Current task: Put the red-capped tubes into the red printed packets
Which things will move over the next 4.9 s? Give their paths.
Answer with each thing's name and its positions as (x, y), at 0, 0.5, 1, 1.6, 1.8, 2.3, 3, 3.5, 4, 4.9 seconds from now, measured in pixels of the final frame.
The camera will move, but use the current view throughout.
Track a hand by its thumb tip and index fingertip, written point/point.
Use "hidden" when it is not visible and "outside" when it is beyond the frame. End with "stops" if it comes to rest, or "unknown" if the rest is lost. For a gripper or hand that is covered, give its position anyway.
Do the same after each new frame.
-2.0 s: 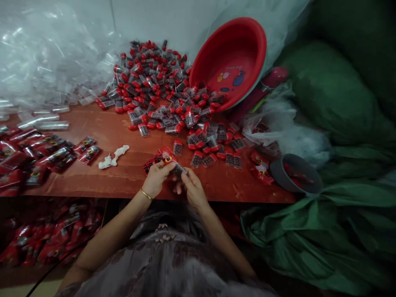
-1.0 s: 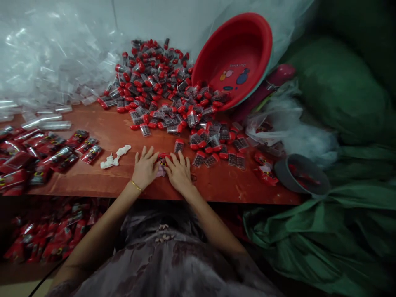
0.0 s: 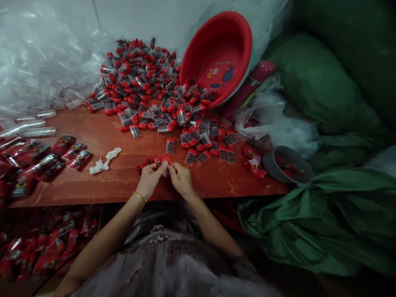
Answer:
red printed packet: (165, 161) (169, 162) (167, 166) (167, 168) (166, 168) (165, 164) (158, 165) (164, 168) (169, 165) (168, 167)
red-capped tube: (191, 157) (188, 158) (185, 178) (184, 180) (181, 180) (179, 173) (170, 177) (170, 180) (178, 174) (178, 178)
left hand: (169, 162)/(168, 165) (166, 156)/(165, 160) (167, 161)/(167, 163) (167, 161)/(166, 164) (167, 163)/(167, 166) (177, 168)/(174, 171) (176, 167)/(179, 168) (179, 171)/(181, 172) (173, 162)/(173, 163) (173, 162)/(173, 165)
right hand: (169, 165)/(171, 175) (185, 160)/(192, 160) (188, 180)/(187, 177) (186, 180)/(186, 178) (184, 180)/(184, 178) (181, 175)/(180, 175) (171, 175)/(167, 177) (174, 176)/(170, 181) (177, 177)/(176, 181) (177, 182)/(176, 183)

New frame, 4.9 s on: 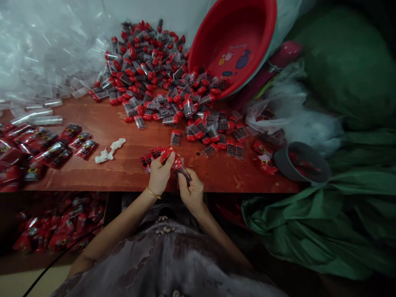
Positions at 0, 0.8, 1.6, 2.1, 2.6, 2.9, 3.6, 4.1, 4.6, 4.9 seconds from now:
red printed packet: (171, 158) (172, 157) (179, 154) (184, 155) (176, 155) (173, 157) (164, 158) (159, 159) hidden hidden
red-capped tube: (181, 171) (182, 173) (183, 167) (184, 168) (184, 169) (179, 170) (169, 169) hidden hidden hidden
red-capped tube: (210, 150) (210, 150) (210, 150) (210, 150) (210, 150) (210, 150) (210, 150) (210, 150) (200, 154) (201, 154)
left hand: (176, 154)/(177, 157) (185, 166)/(185, 165) (194, 166)/(190, 167) (193, 165)/(190, 170) (188, 160)/(186, 167) (186, 166)/(185, 170) (172, 162)/(175, 170) (164, 163)/(165, 169) (51, 134)/(72, 133) (121, 146)/(116, 146)
right hand: (180, 175)/(179, 175) (177, 174)/(174, 171) (181, 171)/(180, 172) (188, 168)/(183, 172) (182, 173)/(179, 172) (175, 174)/(175, 172) (166, 174)/(169, 177) (162, 172)/(169, 173) (197, 156)/(203, 148) (197, 156)/(202, 149)

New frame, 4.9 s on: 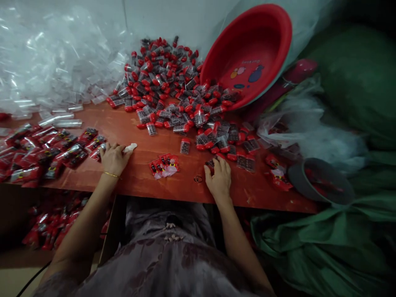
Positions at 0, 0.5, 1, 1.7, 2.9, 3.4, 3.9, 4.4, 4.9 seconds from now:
red printed packet: hidden hidden (178, 160) (187, 167) (182, 170) (182, 168) (180, 164) (178, 164) (176, 165)
red-capped tube: (211, 163) (216, 160) (216, 160) (217, 161) (198, 189) (197, 185) (193, 177) (191, 178) hidden
left hand: (133, 150)/(128, 150) (142, 155)/(139, 145) (176, 161)/(178, 160) (188, 165)/(180, 168) (187, 167)/(181, 173) (190, 176)/(185, 171) (191, 172)/(190, 173) (195, 173)/(192, 172) (189, 171)/(190, 177)
right hand: (207, 166)/(212, 159) (173, 166)/(170, 160) (179, 167)/(182, 155) (208, 159)/(211, 159) (199, 195)/(197, 196) (194, 188)/(193, 189) (190, 180)/(189, 182) (186, 179)/(184, 181) (182, 178)/(185, 184)

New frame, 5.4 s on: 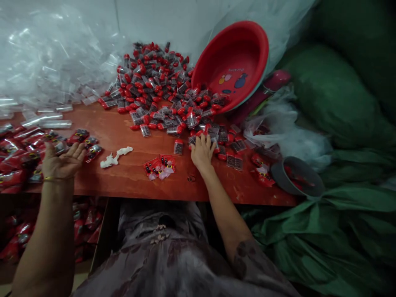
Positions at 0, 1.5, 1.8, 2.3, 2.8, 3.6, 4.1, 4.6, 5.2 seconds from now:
red printed packet: hidden (190, 154) (184, 159) (186, 159) (179, 165) (177, 169) (179, 170) (181, 172) (179, 165)
red-capped tube: hidden hidden hidden hidden hidden (216, 171) (216, 175) (192, 191) (185, 180)
stack of flat red printed packets: (160, 167) (172, 165) (170, 167) (158, 165) stops
left hand: (47, 137)/(75, 144) (173, 160)/(169, 168) (169, 156)/(167, 147) (163, 153)/(163, 142) (181, 161)/(177, 162) (178, 168)/(170, 172) (180, 168)/(175, 172) (185, 171)/(180, 175) (185, 174)/(183, 175)
right hand: (193, 144)/(195, 137) (187, 161)/(186, 172) (185, 163)/(185, 175) (188, 162)/(188, 172) (192, 160)/(194, 160) (215, 177)/(222, 175) (216, 180)/(213, 174) (197, 198)/(192, 200) (187, 185)/(185, 192)

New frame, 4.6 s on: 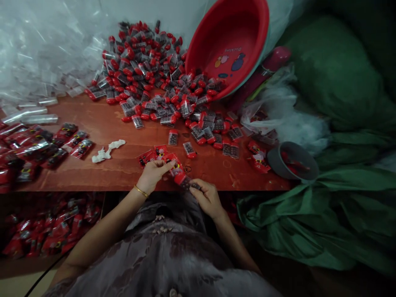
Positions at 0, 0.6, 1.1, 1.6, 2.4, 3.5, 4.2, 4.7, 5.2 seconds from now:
red printed packet: (172, 163) (169, 155) (166, 154) (160, 155) (167, 159) (154, 165) (58, 125) stops
red-capped tube: (187, 181) (179, 171) (174, 169) (174, 169) (176, 171) hidden hidden hidden hidden
stack of flat red printed packets: (151, 157) (151, 157) (151, 157) (151, 157) (151, 157) (151, 157) (151, 157) (161, 159) (149, 157)
left hand: (178, 162)/(174, 166) (178, 165)/(177, 165) (166, 157)/(168, 165) (169, 159)/(171, 163) (177, 165)/(182, 169) (170, 170)/(172, 172) (130, 145)/(127, 141) (171, 161)/(172, 157) (177, 158)/(175, 159)
right hand: (191, 187)/(187, 190) (181, 175)/(179, 182) (172, 173)/(172, 180) (172, 174)/(172, 181) (174, 172)/(173, 180) (158, 176)/(168, 178) (186, 160)/(188, 158) (186, 162)/(187, 158) (181, 156)/(181, 168)

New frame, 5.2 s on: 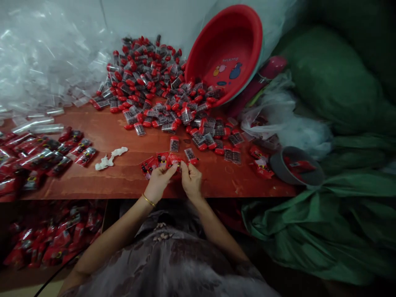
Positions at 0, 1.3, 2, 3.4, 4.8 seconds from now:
red-capped tube: (191, 156) (188, 172) (187, 184) (177, 174) (181, 174)
left hand: (179, 165)/(177, 165) (170, 158)/(168, 162) (179, 164)/(176, 167) (174, 163)/(182, 171) (183, 174)/(182, 179)
right hand: (182, 162)/(183, 174) (191, 177)/(191, 168) (194, 181)/(188, 183) (183, 175)/(180, 178) (187, 175)/(182, 177)

